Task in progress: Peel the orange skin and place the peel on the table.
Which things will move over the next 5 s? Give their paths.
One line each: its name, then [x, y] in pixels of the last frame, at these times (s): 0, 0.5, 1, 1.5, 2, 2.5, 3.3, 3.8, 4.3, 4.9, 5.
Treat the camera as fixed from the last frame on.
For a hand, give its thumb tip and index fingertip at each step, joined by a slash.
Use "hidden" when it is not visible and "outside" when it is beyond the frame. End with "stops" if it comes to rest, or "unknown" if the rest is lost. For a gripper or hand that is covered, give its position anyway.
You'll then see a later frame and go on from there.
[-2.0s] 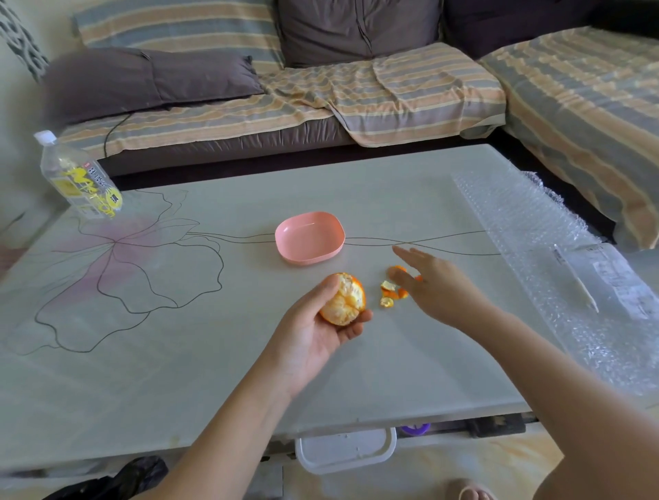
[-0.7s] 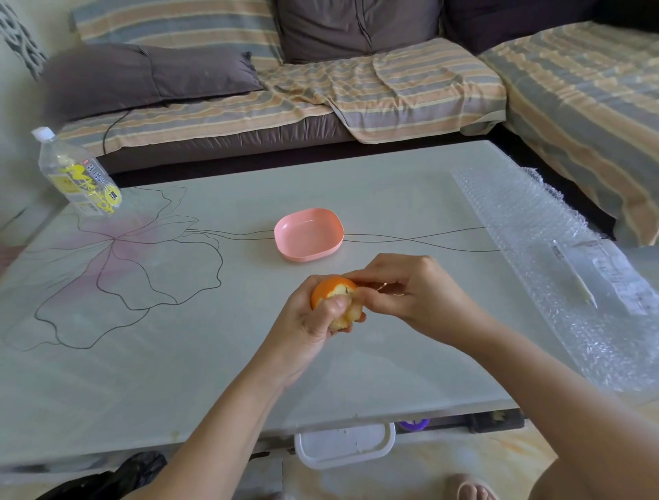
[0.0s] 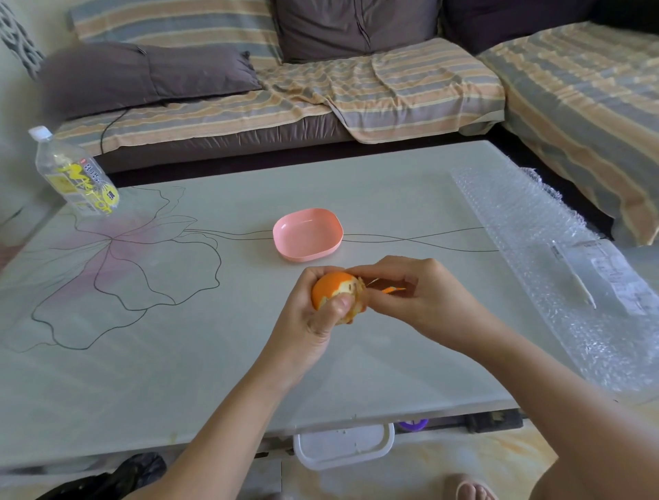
orange: [337, 295] [337, 295] [339, 297] [351, 293] [340, 289] [343, 296] [342, 301] [343, 300] [343, 297] [334, 287] [337, 290]
orange peel piece: hidden hidden hidden [378, 278] [407, 250] hidden hidden hidden hidden hidden hidden
left hand: [352, 298]/[348, 279] [353, 300]/[348, 279] [351, 298]/[350, 281] [378, 303]/[361, 272] [351, 287]/[353, 282] [370, 310]/[352, 292] [368, 319]/[347, 282] [366, 320]/[347, 286] [376, 310]/[354, 283] [354, 294]/[350, 277] [344, 289]/[353, 284]
right hand: [360, 293]/[343, 277] [362, 305]/[344, 285] [359, 298]/[345, 284] [375, 284]/[358, 272] [406, 254]/[399, 237] [368, 280]/[366, 259] [368, 304]/[358, 299] [359, 303]/[341, 290] [372, 286]/[355, 290] [409, 267]/[404, 279] [398, 266]/[394, 266]

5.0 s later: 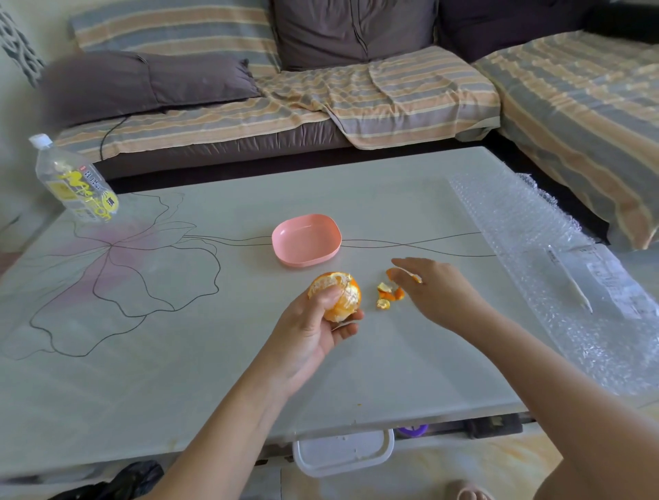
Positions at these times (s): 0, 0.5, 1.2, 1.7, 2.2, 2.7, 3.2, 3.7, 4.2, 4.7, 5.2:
orange: [336, 296] [338, 299] [335, 299] [341, 302] [343, 299] [346, 298] [347, 308] [338, 299] [343, 295] [342, 296] [341, 301]
left hand: [342, 295]/[351, 289] [351, 303]/[355, 286] [349, 307]/[353, 288] [360, 311]/[355, 287] [345, 303]/[360, 284] [339, 286]/[356, 285] [363, 294]/[360, 292] [352, 288]/[352, 282] [360, 288]/[354, 275] [348, 280]/[357, 276] [337, 284]/[355, 291]
right hand: [396, 271]/[392, 271] [359, 302]/[353, 307] [354, 296]/[351, 306] [367, 298]/[369, 309] [388, 274]/[376, 281] [362, 278]/[364, 278] [364, 307]/[369, 315] [355, 300]/[341, 292] [371, 297]/[354, 290] [377, 281]/[365, 277] [364, 288]/[366, 267]

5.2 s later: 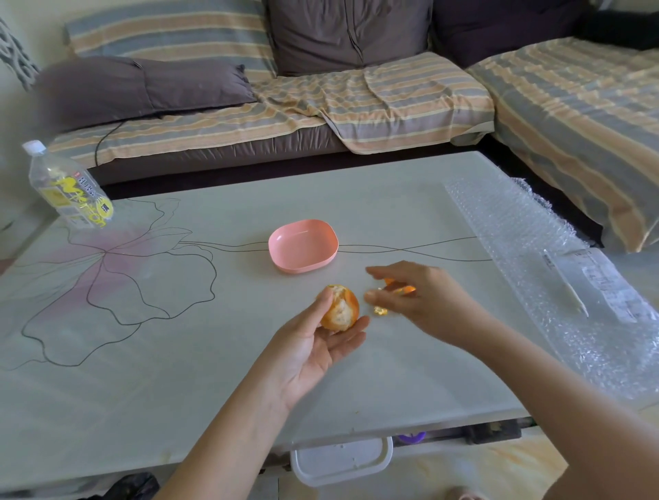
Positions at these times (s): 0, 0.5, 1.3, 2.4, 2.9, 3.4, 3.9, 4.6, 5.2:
left hand: [334, 291]/[353, 298] [357, 299]/[355, 294] [348, 303]/[348, 288] [319, 284]/[349, 294] [357, 302]/[353, 291] [350, 299]/[349, 290] [353, 304]/[355, 293] [335, 290]/[357, 293] [354, 298]/[359, 298]
right hand: [361, 295]/[363, 273] [363, 311]/[374, 323] [362, 308]/[347, 304] [335, 314]/[336, 301] [354, 308]/[368, 318] [356, 299]/[363, 313] [363, 298]/[371, 316] [428, 268]/[414, 275] [351, 307]/[351, 307]

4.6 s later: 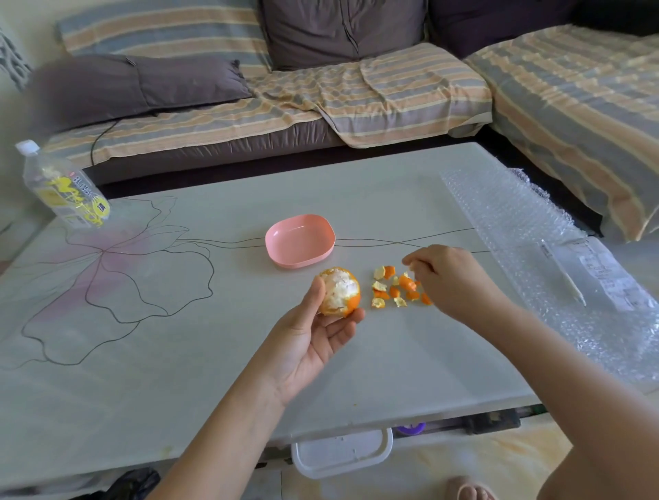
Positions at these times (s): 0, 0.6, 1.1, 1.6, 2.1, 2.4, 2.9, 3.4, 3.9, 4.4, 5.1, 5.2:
left hand: [329, 283]/[353, 286] [349, 291]/[355, 291] [354, 301]/[366, 298] [359, 301]/[363, 290] [357, 295]/[370, 290] [339, 272]/[348, 284] [329, 286]/[345, 288] [343, 292]/[353, 289] [341, 292]/[353, 287] [353, 281]/[360, 284] [355, 306]/[350, 278] [357, 304]/[348, 274]
right hand: [424, 260]/[410, 267] [346, 300]/[346, 300] [364, 299]/[382, 321] [367, 295]/[381, 312] [378, 290]/[391, 302] [426, 271]/[427, 288] [346, 299]/[343, 284] [363, 299]/[380, 313] [364, 289]/[375, 310] [368, 288]/[375, 305] [365, 297]/[371, 311] [369, 302]/[364, 307]

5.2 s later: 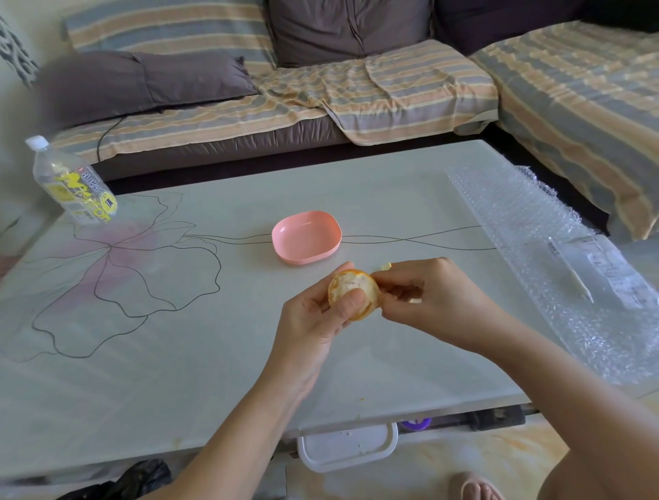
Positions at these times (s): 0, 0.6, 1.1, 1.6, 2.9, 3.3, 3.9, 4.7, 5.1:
orange: [353, 294] [353, 291] [337, 289] [326, 286] [344, 291] [345, 291] [348, 286] [350, 290] [361, 296]
orange peel piece: hidden hidden [367, 280] [403, 249] hidden hidden hidden hidden hidden
left hand: [368, 297]/[357, 270] [364, 290]/[359, 274] [321, 268]/[354, 276] [311, 270]/[348, 277] [348, 283]/[362, 280] [352, 287]/[357, 279] [359, 279]/[356, 274] [335, 276]/[364, 283] [342, 274]/[380, 298]
right hand: [378, 297]/[373, 302] [378, 285]/[368, 295] [373, 276]/[353, 276] [409, 248]/[396, 252] [367, 288]/[353, 289] [360, 284]/[344, 279] [367, 288]/[349, 270] [373, 282]/[354, 272] [388, 283]/[371, 275]

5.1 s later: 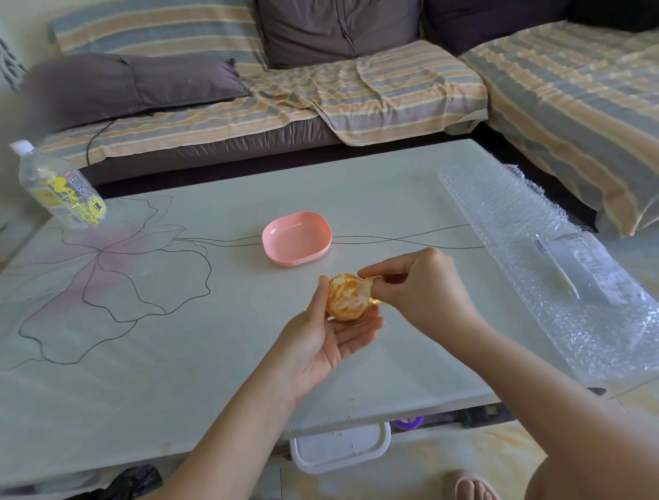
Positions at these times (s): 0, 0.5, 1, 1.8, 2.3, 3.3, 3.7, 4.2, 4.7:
orange: [348, 297] [334, 295] [338, 296] [343, 292] [340, 292] [344, 293] [346, 296] [357, 301] [345, 292]
orange peel piece: hidden hidden hidden hidden hidden [365, 275] [368, 272] [383, 279] [378, 262]
left hand: [329, 275]/[367, 298] [362, 299]/[354, 286] [339, 295]/[362, 285] [362, 298]/[361, 286] [359, 297]/[360, 287] [365, 302]/[365, 285] [365, 302]/[366, 289] [372, 312]/[376, 292] [339, 307]/[364, 279]
right hand: [375, 283]/[357, 275] [368, 288]/[351, 281] [415, 259]/[398, 257] [353, 295]/[362, 298] [352, 292]/[341, 285] [374, 281]/[357, 287] [373, 275]/[364, 286] [380, 286]/[377, 293] [372, 269]/[372, 277]

